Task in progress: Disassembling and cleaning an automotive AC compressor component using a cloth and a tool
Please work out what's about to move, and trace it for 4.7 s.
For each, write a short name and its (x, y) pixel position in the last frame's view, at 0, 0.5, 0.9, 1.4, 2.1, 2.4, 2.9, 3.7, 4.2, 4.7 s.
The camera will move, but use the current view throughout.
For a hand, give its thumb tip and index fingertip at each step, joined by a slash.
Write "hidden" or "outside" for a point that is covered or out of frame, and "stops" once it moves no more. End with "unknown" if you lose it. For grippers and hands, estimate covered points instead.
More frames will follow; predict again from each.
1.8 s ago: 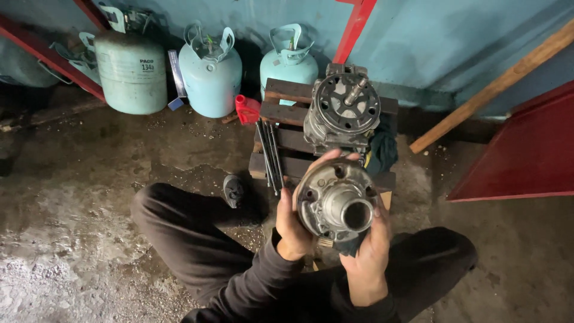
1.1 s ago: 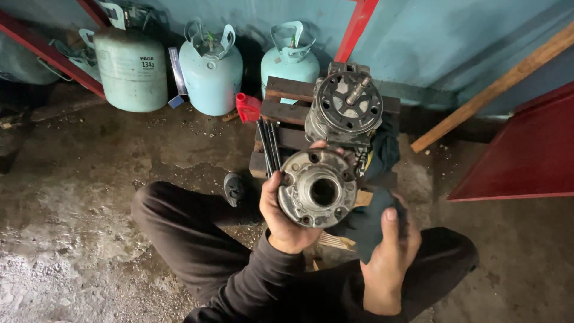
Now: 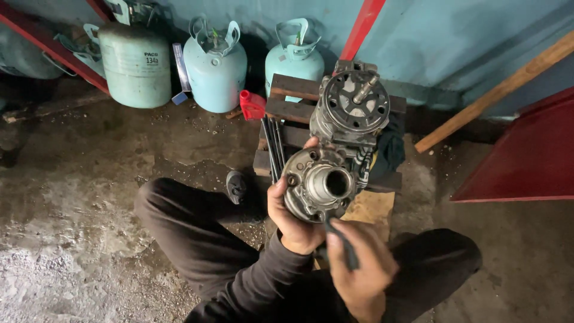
round metal compressor front cover: (318, 185) (303, 182) (311, 183) (306, 185) (321, 187) (316, 187) (308, 183) (307, 184) (311, 183) (313, 182)
dark cleaning cloth: (343, 244) (324, 237) (351, 244) (328, 246) (341, 245) (307, 236) (331, 243) (326, 235) (351, 205) (358, 205)
left hand: (284, 180)/(316, 140) (280, 192)/(288, 141) (280, 186)/(302, 140) (280, 198)/(290, 143) (283, 193)/(316, 141) (286, 192)/(311, 145) (278, 188)/(299, 138) (272, 179)/(298, 141) (272, 175)/(308, 135) (280, 175)/(313, 137)
right hand: (330, 232)/(334, 218) (315, 232)/(315, 213) (344, 242)/(340, 229) (318, 236)/(317, 216) (330, 238)/(328, 224) (302, 233)/(296, 211) (314, 232)/(313, 213) (319, 238)/(300, 222) (348, 199)/(352, 175) (367, 195)/(372, 172)

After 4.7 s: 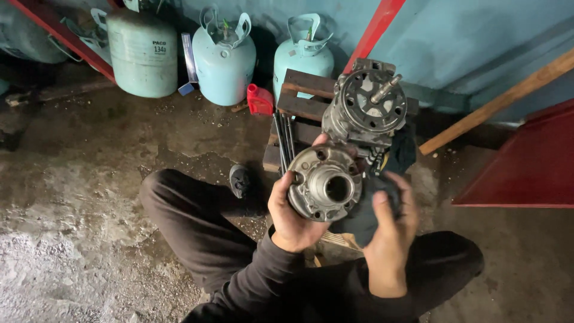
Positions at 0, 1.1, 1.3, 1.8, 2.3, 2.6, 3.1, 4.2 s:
round metal compressor front cover: (325, 183) (325, 207) (326, 210) (340, 216) (342, 215) (335, 209) (346, 203) (320, 208)
dark cleaning cloth: (368, 208) (336, 195) (329, 193) (338, 191) (365, 187) (381, 195) (396, 208) (362, 204)
left hand: (292, 175)/(326, 137) (294, 180)/(329, 173) (303, 184)/(334, 178) (321, 198)/(348, 194) (320, 211)/(353, 174) (308, 205)/(339, 181) (325, 199)/(334, 180) (309, 205)/(312, 193)
right hand: (378, 198)/(383, 175) (336, 188)/(328, 183) (341, 200)/(324, 186) (347, 192)/(332, 182) (369, 181)/(360, 179) (379, 199)/(380, 183) (393, 217)/(395, 198) (354, 216)/(365, 204)

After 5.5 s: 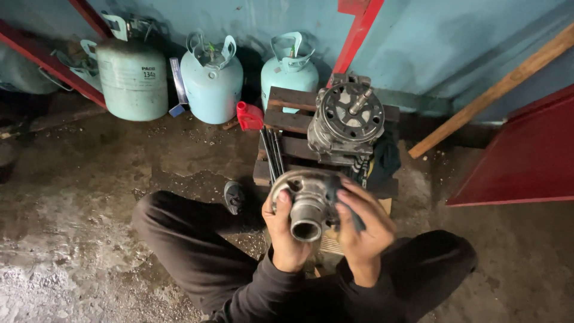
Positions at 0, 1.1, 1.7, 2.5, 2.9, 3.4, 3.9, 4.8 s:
round metal compressor front cover: (306, 203) (306, 196) (303, 195) (302, 193) (303, 197) (305, 194) (307, 195) (317, 200)
dark cleaning cloth: (343, 201) (347, 198) (345, 202) (380, 196) (363, 187) (352, 209) (370, 194) (349, 200)
left hand: (284, 193)/(294, 178) (303, 191)/(300, 177) (296, 191)/(296, 179) (284, 176)/(292, 179) (285, 179)/(292, 181) (280, 185)/(295, 175) (257, 185)/(294, 184) (279, 182)/(303, 192)
right hand: (337, 200)/(342, 191) (346, 197)/(349, 188) (341, 209)/(342, 196) (366, 184)/(385, 196) (351, 175)/(364, 187) (337, 201)/(343, 188) (351, 190)/(359, 178) (351, 199)/(331, 189)

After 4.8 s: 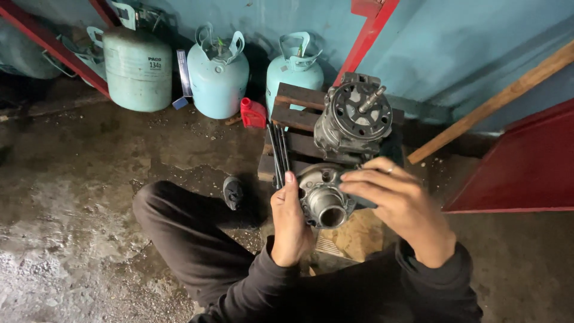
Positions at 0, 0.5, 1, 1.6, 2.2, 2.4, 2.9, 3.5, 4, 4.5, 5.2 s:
round metal compressor front cover: (324, 196) (315, 191) (317, 189) (315, 193) (324, 192) (319, 192) (307, 188) (298, 193) (300, 195) (301, 194) (310, 197)
dark cleaning cloth: (359, 196) (355, 205) (357, 215) (356, 233) (364, 200) (354, 200) (343, 204) (326, 196) (337, 217) (329, 209) (352, 213)
left hand: (287, 176)/(310, 187) (277, 167)/(305, 183) (276, 174)/(306, 169) (269, 186)/(299, 184) (299, 201)/(322, 175) (298, 199)/(308, 151) (298, 204)/(297, 150) (299, 213)/(293, 157) (289, 211)/(279, 156) (289, 197)/(292, 157) (281, 192)/(310, 152)
right hand: (360, 195)/(342, 184) (354, 188)/(337, 193) (350, 214)/(343, 204) (350, 225)/(351, 213) (328, 214)/(352, 174) (331, 225)/(355, 167) (341, 212)/(343, 181) (324, 218)/(317, 206) (338, 220)/(333, 214) (325, 222)/(316, 218) (352, 202)/(341, 206)

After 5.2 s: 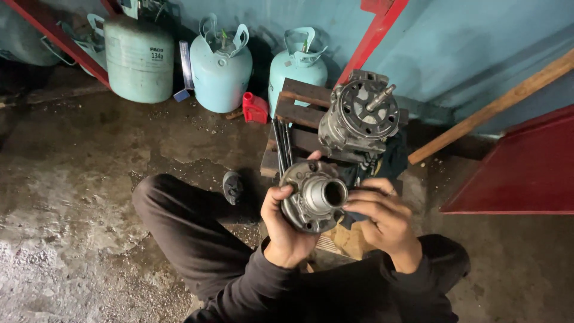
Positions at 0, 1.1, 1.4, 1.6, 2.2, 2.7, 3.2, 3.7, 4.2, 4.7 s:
dark cleaning cloth: (355, 214) (367, 225) (351, 230) (353, 238) (387, 219) (354, 232) (368, 222) (377, 217) (385, 176) (360, 171)
left hand: (284, 190)/(313, 150) (291, 198)/(311, 148) (295, 204)/(317, 152) (295, 206)/(319, 152) (298, 210)/(320, 149) (306, 222)/(319, 153) (300, 217)/(321, 152) (295, 205)/(314, 149) (299, 195)/(315, 148) (294, 189)/(312, 145)
right hand: (355, 202)/(344, 206) (368, 224)/(353, 194) (360, 231)/(347, 206) (361, 249)/(347, 213) (382, 225)/(399, 214) (356, 237)/(352, 219) (367, 225)/(376, 209) (399, 205)/(403, 197) (408, 169)/(415, 161) (361, 173)/(366, 165)

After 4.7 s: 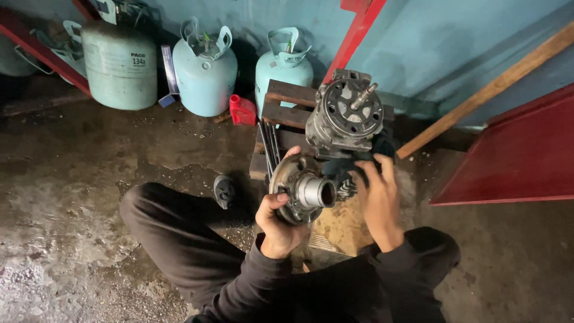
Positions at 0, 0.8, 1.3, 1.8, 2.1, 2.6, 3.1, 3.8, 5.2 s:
round metal compressor front cover: (300, 189) (298, 189) (299, 189) (299, 189) (300, 191) (306, 193) (313, 206) (308, 202) (316, 206)
dark cleaning cloth: (350, 170) (348, 175) (365, 174) (345, 194) (331, 213) (326, 221) (350, 245) (338, 239) (351, 204)
left hand: (282, 193)/(299, 147) (280, 200)/(294, 144) (279, 198)/(295, 142) (285, 201)/(300, 148) (285, 204)/(301, 150) (295, 218)/(305, 155) (315, 233)/(315, 172) (291, 229)/(316, 161) (302, 188)/(333, 164)
right hand: (351, 173)/(355, 165) (365, 168)/(361, 160) (401, 169)/(402, 168) (355, 188)/(369, 179) (334, 203)/(337, 193) (337, 223)/(330, 210) (360, 234)/(343, 217) (345, 246)/(340, 225) (350, 217)/(343, 205)

